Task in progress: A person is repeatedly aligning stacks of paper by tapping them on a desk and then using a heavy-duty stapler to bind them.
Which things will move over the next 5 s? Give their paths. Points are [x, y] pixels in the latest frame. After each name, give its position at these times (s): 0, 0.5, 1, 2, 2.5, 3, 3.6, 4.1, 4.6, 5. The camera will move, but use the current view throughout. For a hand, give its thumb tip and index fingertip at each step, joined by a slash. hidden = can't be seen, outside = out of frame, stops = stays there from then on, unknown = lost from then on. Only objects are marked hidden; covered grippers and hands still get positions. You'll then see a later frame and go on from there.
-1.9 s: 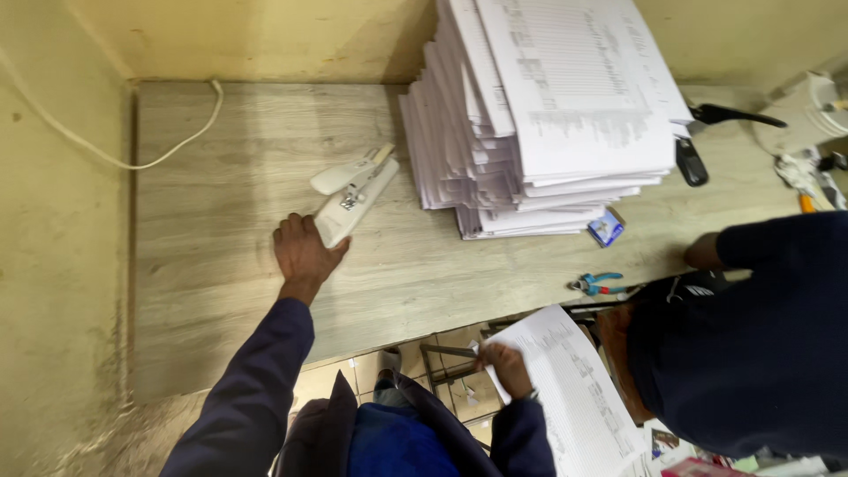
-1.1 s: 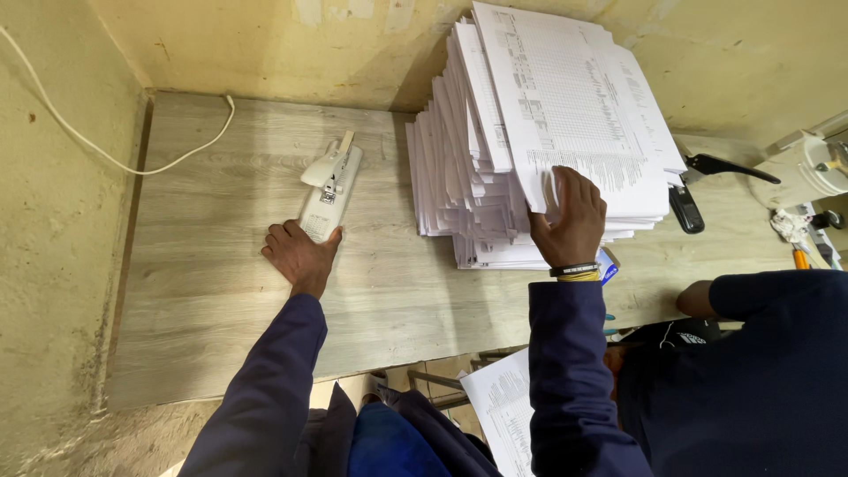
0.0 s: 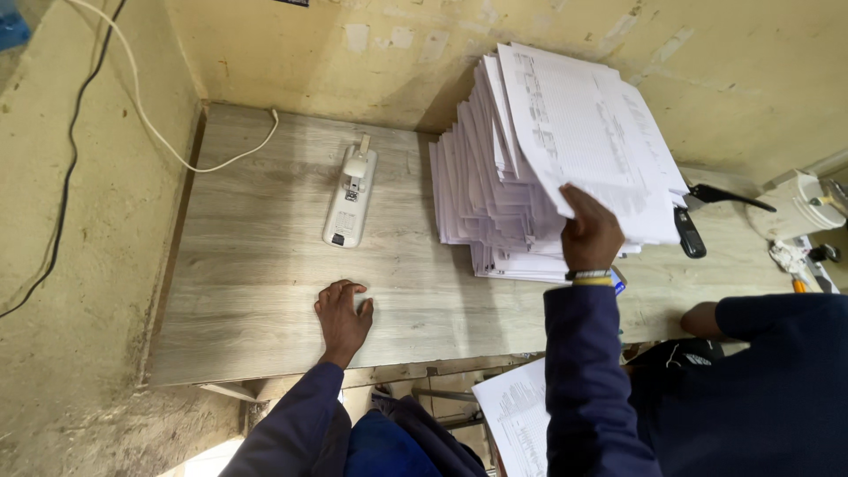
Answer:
sheaf of printed forms: [590, 139] [590, 139] [591, 149] [340, 309] [336, 337] [355, 357] [373, 257] [374, 278] [377, 258] [384, 276]
left hand: [369, 302]/[364, 293] [366, 301]/[364, 296] [389, 305]/[384, 302] [288, 372]/[284, 367] [254, 364]/[249, 346] [272, 336]/[267, 320] [263, 298]/[249, 286] [278, 296]/[257, 280] [280, 253]/[275, 260] [289, 287]/[281, 278]
right hand: [572, 214]/[563, 187] [554, 236]/[575, 189] [584, 178]/[580, 184] [276, 342]/[282, 316] [473, 347]/[473, 347] [461, 333]/[452, 334] [499, 295]/[495, 272] [478, 300]/[480, 279] [488, 273]/[478, 281] [501, 278]/[508, 296]

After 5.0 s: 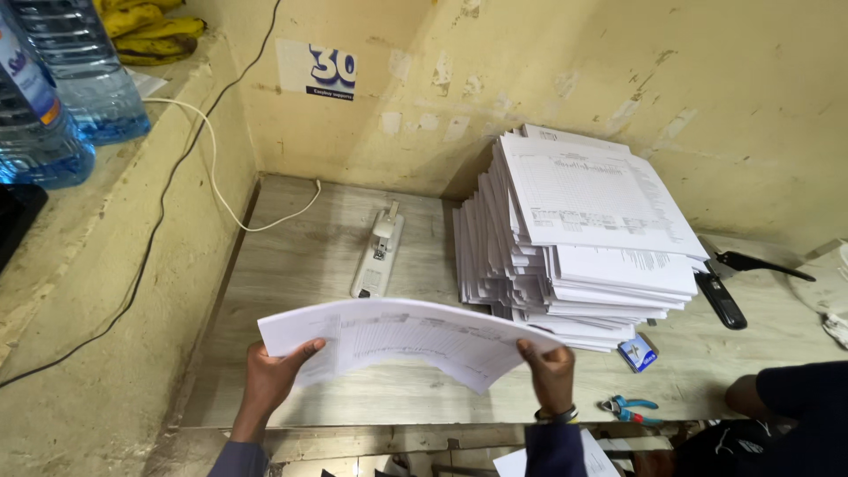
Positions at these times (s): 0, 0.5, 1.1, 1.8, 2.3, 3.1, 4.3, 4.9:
sheaf of printed forms: [408, 338] [376, 337] [409, 288] [439, 296] [438, 309] [434, 316] [424, 318] [413, 320]
left hand: [321, 343]/[314, 334] [321, 342]/[311, 333] [341, 313]/[342, 314] [370, 312]/[362, 305] [368, 311]/[357, 301] [362, 334]/[353, 323] [352, 313]/[339, 296] [466, 308]/[456, 293]
right hand: [521, 343]/[530, 363] [400, 324]/[417, 318] [499, 305]/[494, 314] [488, 331]/[482, 331] [492, 332]/[483, 333] [469, 350]/[469, 337] [461, 355]/[458, 349] [455, 358]/[454, 344]

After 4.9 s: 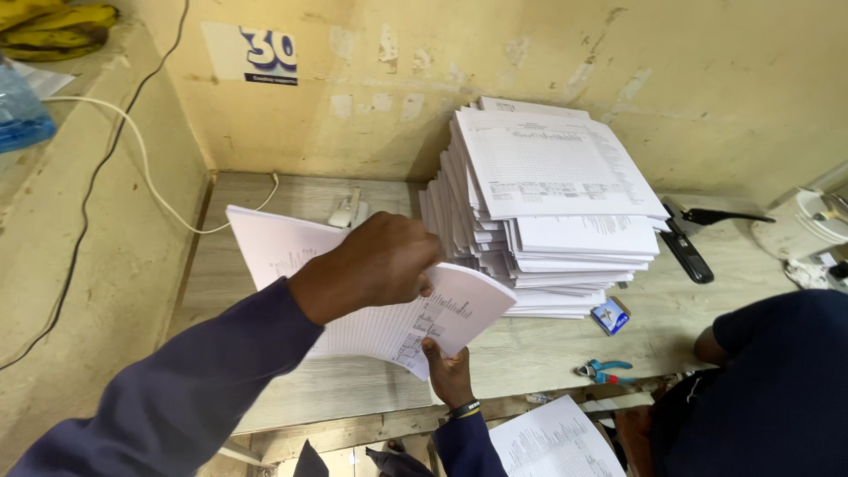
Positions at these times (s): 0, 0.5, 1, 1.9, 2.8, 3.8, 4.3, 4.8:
sheaf of printed forms: [375, 307] [354, 290] [344, 323] [360, 323] [355, 315] [353, 281] [367, 287] [384, 295]
left hand: [423, 289]/[410, 276] [287, 246]/[197, 266] [240, 334]/[227, 310] [266, 343]/[257, 341] [262, 338]/[252, 334] [282, 304]/[287, 304] [300, 310]/[294, 305] [305, 326]/[298, 318]
right hand: [425, 340]/[425, 326] [484, 333]/[481, 301] [461, 317]/[459, 306] [445, 338]/[457, 320] [447, 327]/[450, 326] [443, 268]/[445, 255] [436, 314]/[435, 328] [428, 326]/[427, 322]

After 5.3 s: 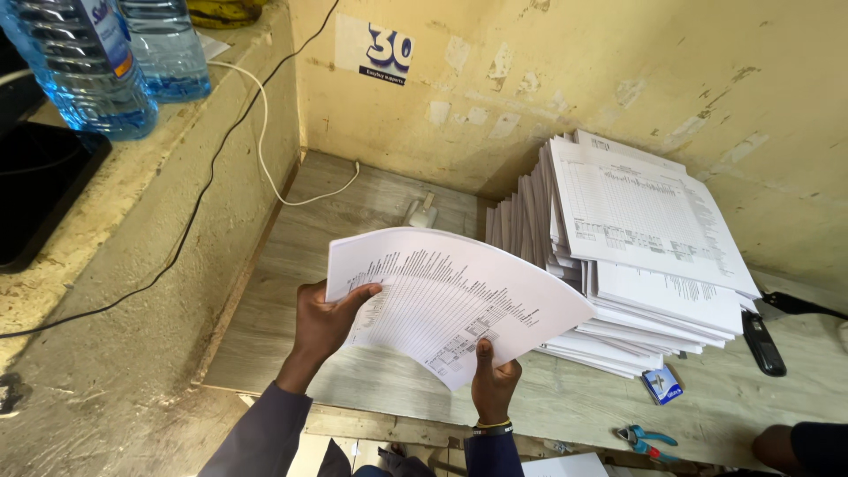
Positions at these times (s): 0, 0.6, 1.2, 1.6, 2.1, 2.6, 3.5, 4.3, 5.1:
sheaf of printed forms: [444, 298] [443, 306] [436, 302] [434, 307] [420, 292] [404, 324] [409, 321] [410, 290] [461, 311]
left hand: [377, 288]/[372, 281] [370, 320]/[363, 309] [462, 266]/[475, 256] [464, 291]/[473, 267] [389, 252]/[349, 252] [317, 316]/[300, 308] [332, 315]/[314, 308] [319, 322]/[279, 290] [381, 314]/[376, 306]
right hand: [483, 344]/[476, 349] [475, 346]/[468, 355] [469, 344]/[462, 353] [468, 346]/[461, 353] [523, 351]/[520, 322] [498, 349]/[504, 334] [529, 342]/[536, 335] [504, 291]/[504, 302] [499, 337]/[498, 333]

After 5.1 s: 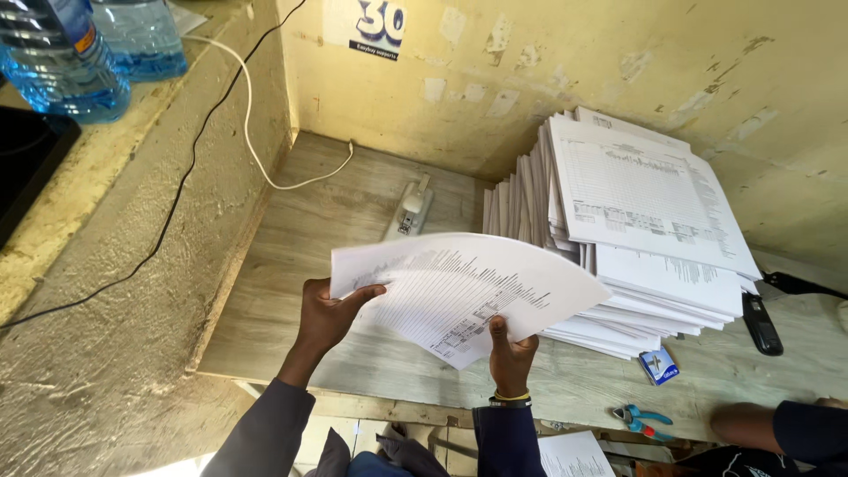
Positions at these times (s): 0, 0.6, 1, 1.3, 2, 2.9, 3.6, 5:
white heavy-duty stapler: [409, 212] [409, 212] [409, 212] [409, 212] [409, 212] [409, 212] [422, 185] [427, 239]
sheaf of printed forms: [457, 291] [436, 291] [431, 291] [428, 291] [416, 292] [312, 333] [324, 311] [333, 332]
left hand: [376, 296]/[370, 287] [370, 301]/[359, 290] [400, 250]/[403, 236] [461, 286]/[470, 251] [418, 264]/[410, 221] [269, 376]/[238, 426] [290, 352]/[278, 398] [290, 368]/[274, 402]
right hand: [495, 317]/[495, 313] [473, 331]/[476, 317] [471, 332]/[474, 308] [468, 331]/[470, 308] [509, 330]/[516, 309] [424, 281]/[423, 289] [413, 212]/[390, 194] [433, 258]/[432, 263]

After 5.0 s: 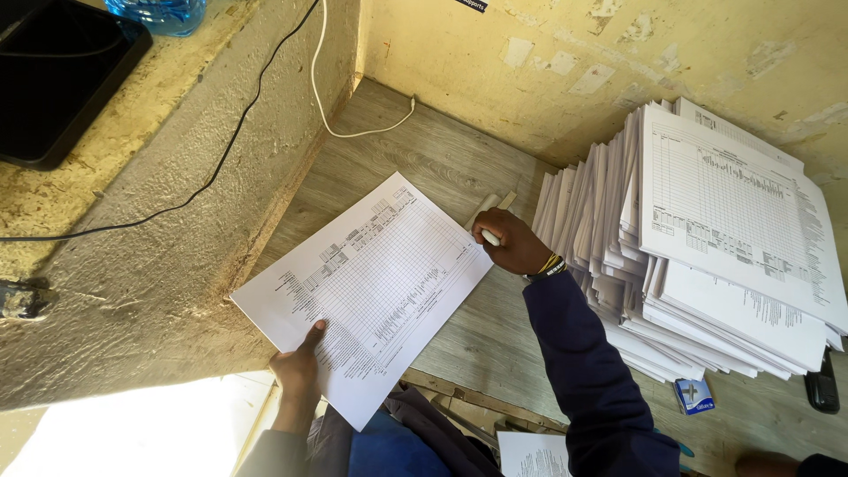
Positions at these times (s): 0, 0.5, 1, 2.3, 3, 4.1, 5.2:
sheaf of printed forms: [367, 291] [371, 290] [370, 288] [390, 322] [399, 325] [432, 299] [432, 296]
left hand: [321, 320]/[300, 346] [326, 320]/[316, 341] [326, 319]/[314, 336] [310, 312]/[296, 287] [265, 276]/[276, 274] [340, 267]/[314, 226] [345, 283]/[334, 242]
right hand: [483, 238]/[481, 245] [471, 232]/[468, 245] [477, 226]/[469, 244] [514, 397]/[505, 409] [544, 397]/[539, 383] [553, 355]/[567, 337] [513, 351]/[547, 330]

